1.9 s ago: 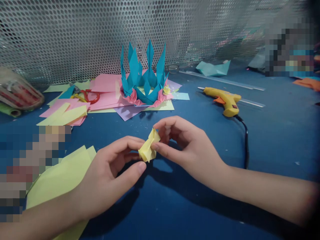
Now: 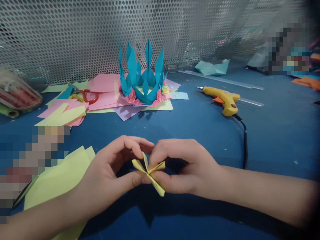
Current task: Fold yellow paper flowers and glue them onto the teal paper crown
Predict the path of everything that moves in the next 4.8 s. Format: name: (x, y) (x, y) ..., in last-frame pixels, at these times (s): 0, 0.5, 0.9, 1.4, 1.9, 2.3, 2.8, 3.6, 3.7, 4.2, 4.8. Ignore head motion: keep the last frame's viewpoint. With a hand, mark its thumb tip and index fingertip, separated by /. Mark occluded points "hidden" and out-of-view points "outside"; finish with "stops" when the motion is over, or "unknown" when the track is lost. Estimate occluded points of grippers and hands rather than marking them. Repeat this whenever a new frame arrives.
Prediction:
small folded yellow paper: (148, 173) (147, 161) (141, 154) (141, 153) (145, 154) (143, 154) (142, 163) (145, 148) (144, 147) (143, 154) (145, 159)
left hand: (152, 175)/(142, 164) (149, 164)/(145, 172) (144, 156)/(136, 172) (146, 157)/(141, 168) (151, 157)/(157, 161) (147, 147)/(152, 159) (144, 149)/(148, 169) (145, 150)/(138, 141) (143, 148)/(136, 137) (134, 152)/(135, 147) (137, 152)/(143, 142)
right hand: (152, 173)/(156, 178) (151, 162)/(162, 148) (143, 161)/(150, 161) (144, 153)/(150, 157) (153, 148)/(154, 151) (153, 151)/(146, 157) (151, 161)/(147, 169) (147, 159)/(139, 150) (146, 162)/(143, 157) (137, 170)/(150, 168) (145, 170)/(154, 169)

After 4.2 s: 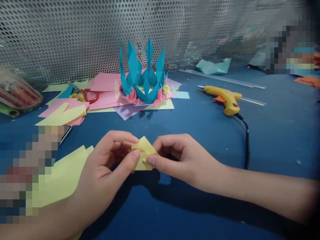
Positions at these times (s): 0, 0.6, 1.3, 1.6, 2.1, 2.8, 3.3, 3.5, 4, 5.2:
small folded yellow paper: (144, 153) (146, 158) (147, 156) (145, 159) (148, 150) (148, 152) (151, 155) (152, 157) (150, 156) (142, 158)
left hand: (136, 151)/(137, 146) (138, 151)/(144, 141) (137, 145)/(141, 159) (138, 147)/(128, 173) (143, 150)/(145, 152) (145, 153)/(146, 155) (149, 160)/(149, 160) (149, 157)/(146, 161) (149, 158)/(131, 160) (146, 153)/(145, 170)
right hand: (139, 169)/(152, 167) (146, 169)/(155, 168) (149, 162)/(149, 165) (149, 161)/(145, 167) (151, 155)/(149, 148) (152, 153)/(143, 151) (145, 156)/(152, 157) (146, 152)/(154, 156) (147, 150)/(147, 144) (147, 164)/(147, 162)

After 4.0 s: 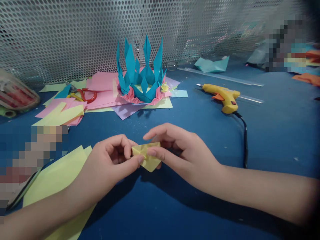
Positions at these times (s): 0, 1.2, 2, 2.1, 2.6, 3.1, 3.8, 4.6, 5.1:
small folded yellow paper: (147, 155) (139, 157) (138, 157) (139, 158) (136, 144) (140, 152) (141, 156) (140, 137) (144, 152)
left hand: (147, 157)/(129, 160) (144, 153)/(143, 169) (142, 164)/(148, 170) (143, 167)/(149, 172) (146, 155)/(143, 153) (146, 157)/(151, 161) (143, 159)/(139, 172) (140, 149)/(140, 140) (147, 155)/(142, 149)
right hand: (144, 149)/(144, 143) (144, 163)/(144, 162) (147, 159)/(144, 162) (149, 159)/(147, 167) (152, 156)/(136, 151) (144, 156)/(145, 155) (144, 156)/(147, 161) (152, 149)/(138, 141) (153, 145)/(137, 143)

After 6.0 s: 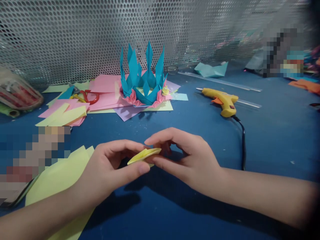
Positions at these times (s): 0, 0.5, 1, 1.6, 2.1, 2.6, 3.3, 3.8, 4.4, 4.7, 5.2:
small folded yellow paper: (144, 156) (140, 151) (141, 154) (140, 156) (143, 154) (143, 160) (142, 162) (143, 161) (147, 168) (138, 150) (142, 149)
left hand: (153, 163)/(150, 151) (146, 153)/(146, 146) (142, 145)/(145, 149) (142, 141)/(143, 144) (143, 144)/(144, 145) (151, 156)/(146, 153) (146, 152)/(147, 157) (146, 150)/(148, 158) (156, 162)/(152, 146) (139, 143)/(135, 138) (145, 147)/(142, 138)
right hand: (150, 156)/(147, 149) (148, 151)/(147, 151) (150, 148)/(142, 148) (156, 152)/(140, 158) (157, 151)/(150, 159) (155, 155)/(151, 169) (146, 155)/(152, 161) (146, 156)/(155, 159) (154, 150)/(152, 158) (157, 162)/(140, 170) (148, 161)/(148, 162)

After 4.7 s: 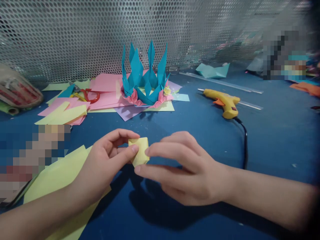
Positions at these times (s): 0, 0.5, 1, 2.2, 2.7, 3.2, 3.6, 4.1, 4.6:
left hand: (140, 144)/(137, 139) (147, 148)/(144, 139) (149, 157)/(152, 144) (142, 146)/(144, 141) (147, 153)/(145, 152) (144, 151)/(133, 153) (148, 152)/(146, 143) (147, 151)/(145, 147) (151, 161)/(143, 156)
right hand: (160, 163)/(141, 172) (150, 162)/(150, 164) (145, 149)/(151, 155) (153, 147)/(142, 151) (144, 153)/(140, 150) (141, 153)/(147, 157) (145, 151)/(148, 159) (145, 155)/(142, 163) (146, 165)/(139, 165)

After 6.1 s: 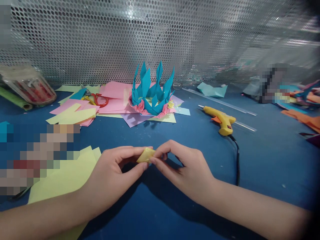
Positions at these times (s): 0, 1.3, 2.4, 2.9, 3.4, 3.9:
small folded yellow paper: (146, 156) (143, 156) (150, 159) (149, 160) (146, 159) (150, 162)
left hand: (149, 162)/(158, 149) (151, 162)/(136, 131) (151, 159)/(149, 154) (148, 165)/(143, 170) (147, 166)/(142, 169) (151, 164)/(145, 172)
right hand: (154, 156)/(156, 162) (152, 163)/(150, 167) (155, 164)/(152, 173) (157, 162)/(155, 171) (153, 169)/(149, 176) (147, 167)/(150, 172)

